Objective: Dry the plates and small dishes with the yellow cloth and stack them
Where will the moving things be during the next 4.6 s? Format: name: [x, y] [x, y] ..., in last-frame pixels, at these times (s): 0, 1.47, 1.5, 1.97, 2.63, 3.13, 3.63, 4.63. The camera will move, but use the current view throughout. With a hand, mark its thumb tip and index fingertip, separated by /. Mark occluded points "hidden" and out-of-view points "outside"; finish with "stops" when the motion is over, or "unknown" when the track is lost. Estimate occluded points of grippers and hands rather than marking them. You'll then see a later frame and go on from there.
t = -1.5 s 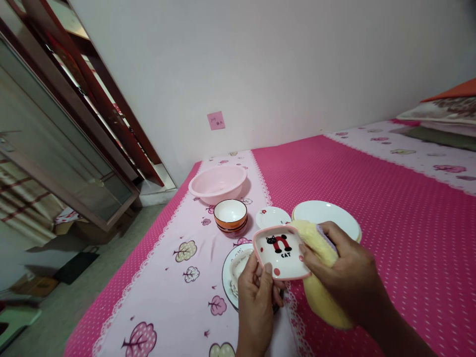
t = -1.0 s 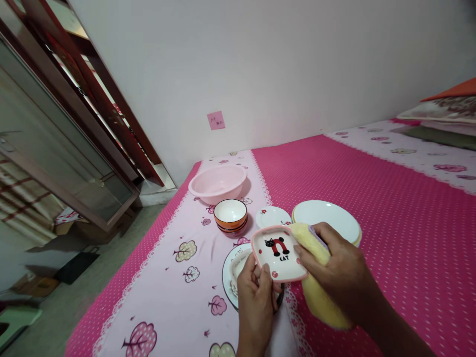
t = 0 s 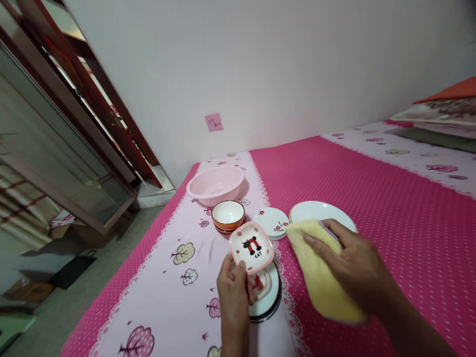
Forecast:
pink square dish with cat picture: [251, 248] [274, 206] [274, 206] [270, 213] [270, 215] stops
cream square dish with bear picture: [260, 284] [260, 284] [260, 284] [260, 284] [260, 284] [260, 284] [260, 284] [251, 280]
yellow cloth: [323, 272] [431, 239] [433, 239] [432, 236] [424, 237] [415, 237] [407, 237] [385, 243]
left hand: [246, 257]/[244, 253] [267, 207]/[267, 213] [268, 206]/[267, 213] [269, 213]/[264, 215] [271, 217]/[266, 220] [272, 220]/[266, 222] [270, 216]/[262, 214] [233, 268]/[230, 274]
right hand: [308, 234]/[312, 236] [453, 193]/[439, 199] [453, 193]/[439, 199] [449, 191]/[432, 196] [437, 193]/[421, 199] [423, 195]/[411, 199] [415, 196]/[405, 201] [379, 203]/[378, 210]

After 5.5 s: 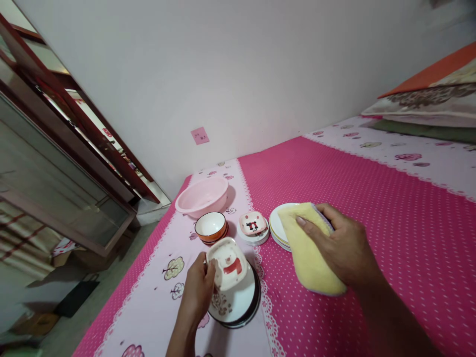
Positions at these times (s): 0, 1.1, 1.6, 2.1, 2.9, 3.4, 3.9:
cream square dish with bear picture: [227, 264] [236, 253] [239, 259] [243, 261] [242, 269] [242, 270] hidden
yellow cloth: [311, 249] [280, 271] hidden hidden [235, 262] [237, 263] [243, 265]
left hand: [218, 258]/[214, 266] [216, 246]/[222, 244] [212, 244]/[230, 236] [212, 245]/[226, 236] [215, 248]/[228, 240] [214, 250]/[227, 241] unknown
right hand: [298, 216]/[304, 218] [266, 241]/[270, 239] unknown

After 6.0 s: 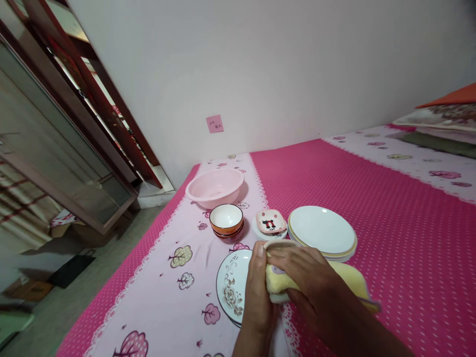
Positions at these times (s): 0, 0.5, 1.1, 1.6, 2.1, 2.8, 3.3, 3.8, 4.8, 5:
cream square dish with bear picture: [280, 270] [284, 273] [279, 269] [271, 260] [269, 266] [281, 275] [281, 272] stops
yellow cloth: [316, 278] [316, 276] [316, 274] [287, 278] [319, 299] [314, 257] [314, 257] [319, 267] [316, 292] [316, 294]
left hand: [262, 245]/[274, 248] [270, 246]/[283, 254] [268, 244]/[279, 246] [273, 255]/[269, 243] [251, 241]/[268, 238] [263, 241]/[284, 237] [261, 243]/[278, 235] [267, 248]/[274, 237] [274, 251]/[271, 240] [282, 256]/[273, 241]

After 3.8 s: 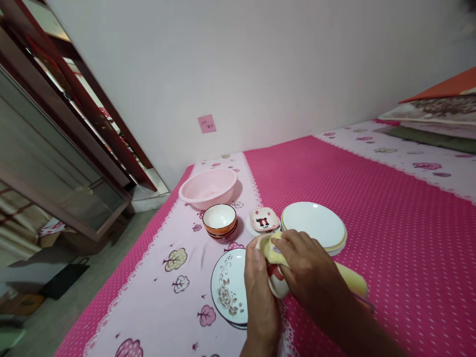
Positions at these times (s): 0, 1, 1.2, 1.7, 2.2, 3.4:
cream square dish with bear picture: [274, 268] [272, 267] [271, 266] [269, 265] [268, 267] [282, 282]
yellow cloth: [309, 263] [304, 288] [304, 290] [304, 299] [333, 270] [292, 245]
left hand: [257, 247]/[265, 236] [264, 250]/[262, 239] [271, 254]/[263, 240] [263, 249]/[265, 239] [250, 240]/[265, 248] [269, 245]/[278, 244]
right hand: [287, 257]/[272, 250] [279, 247]/[275, 247] [278, 251]/[273, 249] [280, 271]/[272, 272] [292, 276]/[281, 282] [292, 265]/[272, 258]

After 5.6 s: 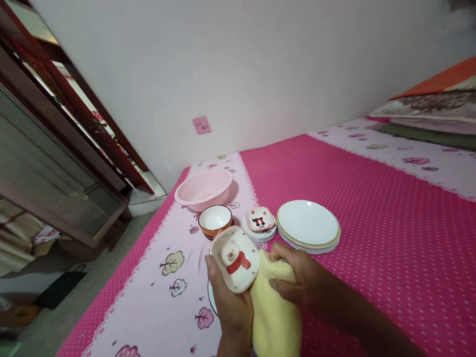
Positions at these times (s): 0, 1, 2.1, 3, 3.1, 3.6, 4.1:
cream square dish with bear picture: [235, 259] hidden [253, 254] [250, 261] [250, 260] [249, 265] [245, 266]
yellow cloth: [275, 305] [286, 278] [288, 266] [305, 296] [307, 300] [290, 286] [265, 260]
right hand: [272, 281]/[276, 278] [270, 253]/[265, 253] [276, 301]/[262, 304] unknown

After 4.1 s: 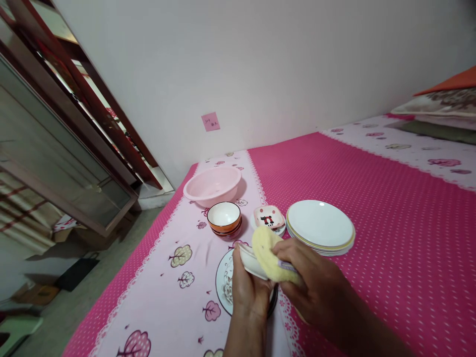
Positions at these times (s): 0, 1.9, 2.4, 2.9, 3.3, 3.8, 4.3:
cream square dish with bear picture: [254, 263] hidden [271, 264] [273, 268] [277, 271] [284, 271] [273, 274]
yellow cloth: [277, 258] [294, 291] [295, 290] [298, 293] [303, 296] [308, 293] hidden
right hand: [288, 275]/[271, 263] [279, 273]/[291, 285] [278, 276]/[295, 293] [284, 275]/[298, 290] [293, 262]/[305, 288] [293, 247]/[298, 270] unknown

